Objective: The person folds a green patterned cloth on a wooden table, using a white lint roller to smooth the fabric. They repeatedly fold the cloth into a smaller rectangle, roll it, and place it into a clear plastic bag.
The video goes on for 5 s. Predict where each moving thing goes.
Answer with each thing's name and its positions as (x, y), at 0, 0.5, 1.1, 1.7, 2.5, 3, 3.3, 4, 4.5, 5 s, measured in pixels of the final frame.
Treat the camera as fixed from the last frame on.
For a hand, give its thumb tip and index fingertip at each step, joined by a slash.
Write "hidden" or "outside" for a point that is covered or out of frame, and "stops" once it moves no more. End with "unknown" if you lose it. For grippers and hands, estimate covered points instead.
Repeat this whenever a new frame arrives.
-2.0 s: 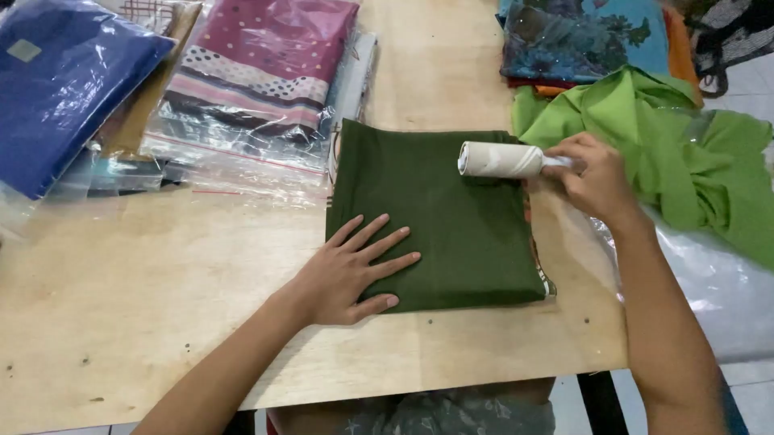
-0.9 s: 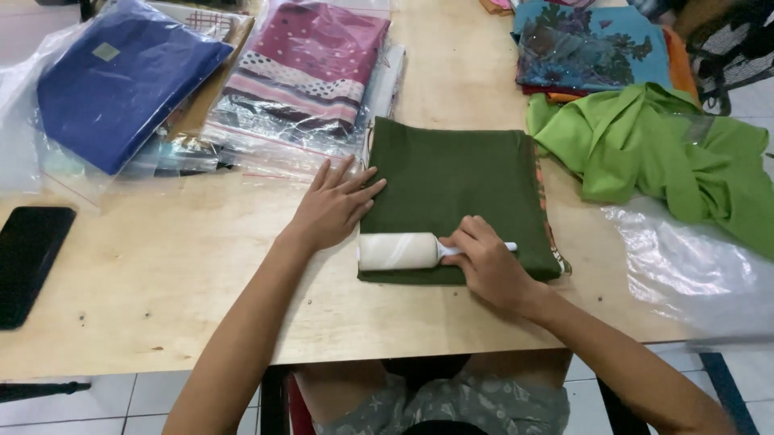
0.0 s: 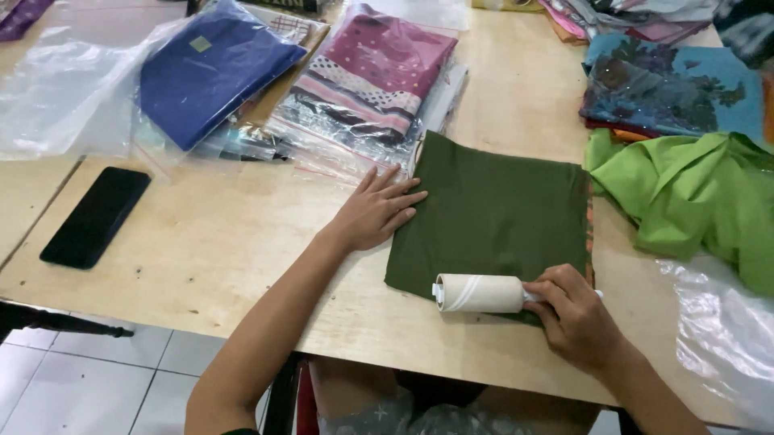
white lint roller: (502, 294) (548, 319) (598, 341) (631, 345) (597, 174) (479, 144) (516, 152) (532, 133) (511, 178) (510, 252)
left hand: (413, 211)/(427, 193) (418, 211)/(427, 193) (429, 219)/(433, 191) (562, 264)/(583, 249) (560, 316)/(585, 287) (524, 319)/(548, 291) (525, 319)/(545, 289) (528, 308)/(542, 283) (485, 219)/(461, 220) (425, 180)/(422, 175)
right hand: (528, 300)/(528, 285) (585, 329)/(585, 312) (640, 351)/(629, 335) (669, 360)/(662, 345) (615, 197)/(627, 189) (490, 153)/(498, 142) (536, 161)/(540, 147) (554, 141)/(561, 129) (534, 192)/(539, 180) (530, 257)/(529, 249)

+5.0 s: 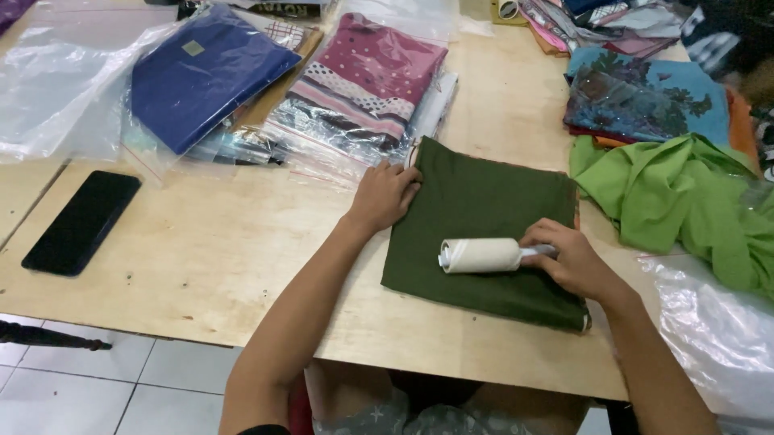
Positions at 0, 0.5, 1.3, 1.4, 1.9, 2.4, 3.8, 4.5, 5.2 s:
white lint roller: (501, 254) (520, 234) (526, 253) (526, 253) (523, 256) (523, 255) (665, 188) stops
left hand: (417, 185)/(414, 180) (428, 193)/(415, 181) (426, 192)/(414, 181) (426, 193)/(413, 181) (426, 192)/(414, 181) (426, 192)/(415, 181) (426, 191)/(424, 168) (441, 161)/(437, 134) (435, 159)/(444, 158)
right hand: (520, 258)/(518, 251) (544, 246)/(544, 236) (555, 257)/(547, 244) (552, 259)/(547, 247) (550, 261)/(543, 247) (549, 261)/(542, 248) (659, 213)/(688, 188) (543, 185)/(551, 163) (536, 183)/(547, 166)

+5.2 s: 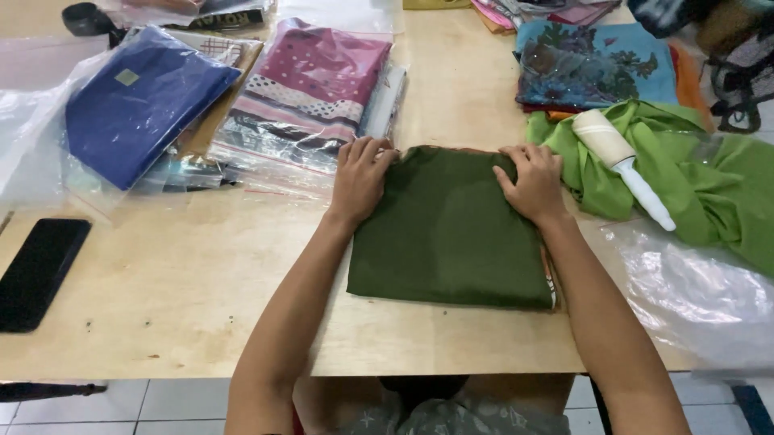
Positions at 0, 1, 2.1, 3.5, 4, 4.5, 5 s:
green patterned cloth: (452, 227) (453, 230) (452, 228) (448, 268) (460, 305) (455, 330) (464, 225)
left hand: (388, 159)/(397, 157) (385, 170)/(387, 169) (393, 169)/(395, 135) (385, 369)/(396, 374) unknown
right hand: (495, 169)/(503, 150) (527, 151)/(525, 149) (505, 159)/(521, 144) (547, 355)/(540, 346) outside outside (544, 168)/(541, 167)

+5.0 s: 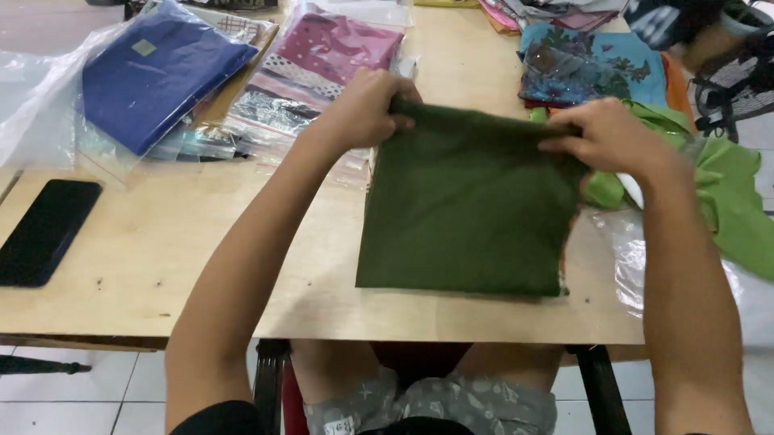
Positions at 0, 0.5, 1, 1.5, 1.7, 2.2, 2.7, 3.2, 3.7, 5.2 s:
green patterned cloth: (469, 201) (455, 185) (453, 184) (453, 206) (452, 204) (455, 220) (455, 220) (455, 220) (455, 220) (457, 266)
left hand: (406, 125)/(415, 111) (393, 112)/(395, 90) (376, 229)/(374, 209) (379, 278)/(377, 260) (387, 272)/(392, 258) (449, 287)/(445, 240) (455, 224)/(447, 190) (439, 172)/(419, 142) (438, 158)/(428, 127) (398, 292)/(412, 277)
right hand: (547, 147)/(545, 147) (497, 124)/(501, 108) (535, 249)/(540, 218) (532, 295)/(535, 266) (516, 280)/(513, 267) (484, 280)/(491, 229) (457, 235)/(466, 196) (484, 171)/(496, 148) (472, 160)/(490, 133) (537, 288)/(528, 284)

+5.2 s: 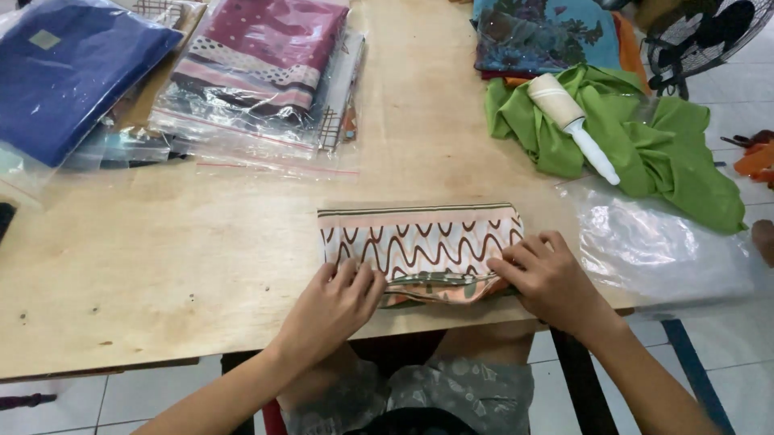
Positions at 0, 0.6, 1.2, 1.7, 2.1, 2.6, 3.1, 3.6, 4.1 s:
white lint roller: (570, 121) (570, 121) (570, 121) (575, 125) (446, 243) (521, 251) (563, 268) (423, 258) (428, 306)
left hand: (361, 289)/(373, 272) (425, 320)/(418, 244) (422, 315)/(415, 246) (405, 322)/(394, 254) (388, 316)/(360, 251) (387, 319)/(356, 252) (392, 315)/(359, 247) (516, 285)/(509, 253) (462, 250)/(475, 196)
right hand: (503, 268)/(493, 265) (425, 324)/(421, 257) (501, 223)/(484, 198) (586, 150)/(600, 158) (458, 294)/(468, 282) (505, 303)/(526, 291) (550, 313)/(564, 320) (427, 336)/(430, 341) (424, 344)/(441, 327)

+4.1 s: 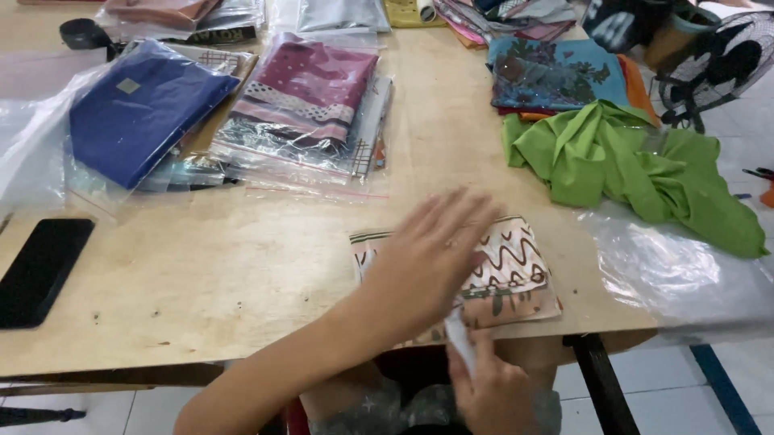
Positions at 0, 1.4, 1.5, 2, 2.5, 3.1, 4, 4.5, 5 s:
white lint roller: (452, 317) (341, 278) (334, 295) (458, 271) (520, 253) (507, 266) (471, 268) (532, 256) (319, 299)
left hand: (485, 257)/(495, 210) (520, 293)/(529, 260) (531, 291)/(539, 251) (409, 296)/(407, 254) (407, 295)/(391, 244) (448, 280)/(432, 224) (446, 272)/(456, 233) (418, 278)/(413, 232) (528, 306)/(529, 260)
right hand: (448, 355)/(464, 340) (381, 359)/(380, 345) (379, 362)/(388, 341) (478, 312)/(486, 311) (525, 304)/(537, 302) (509, 327)/(518, 320) (473, 331)/(486, 310) (525, 314)/(537, 308) (361, 391)/(355, 368)

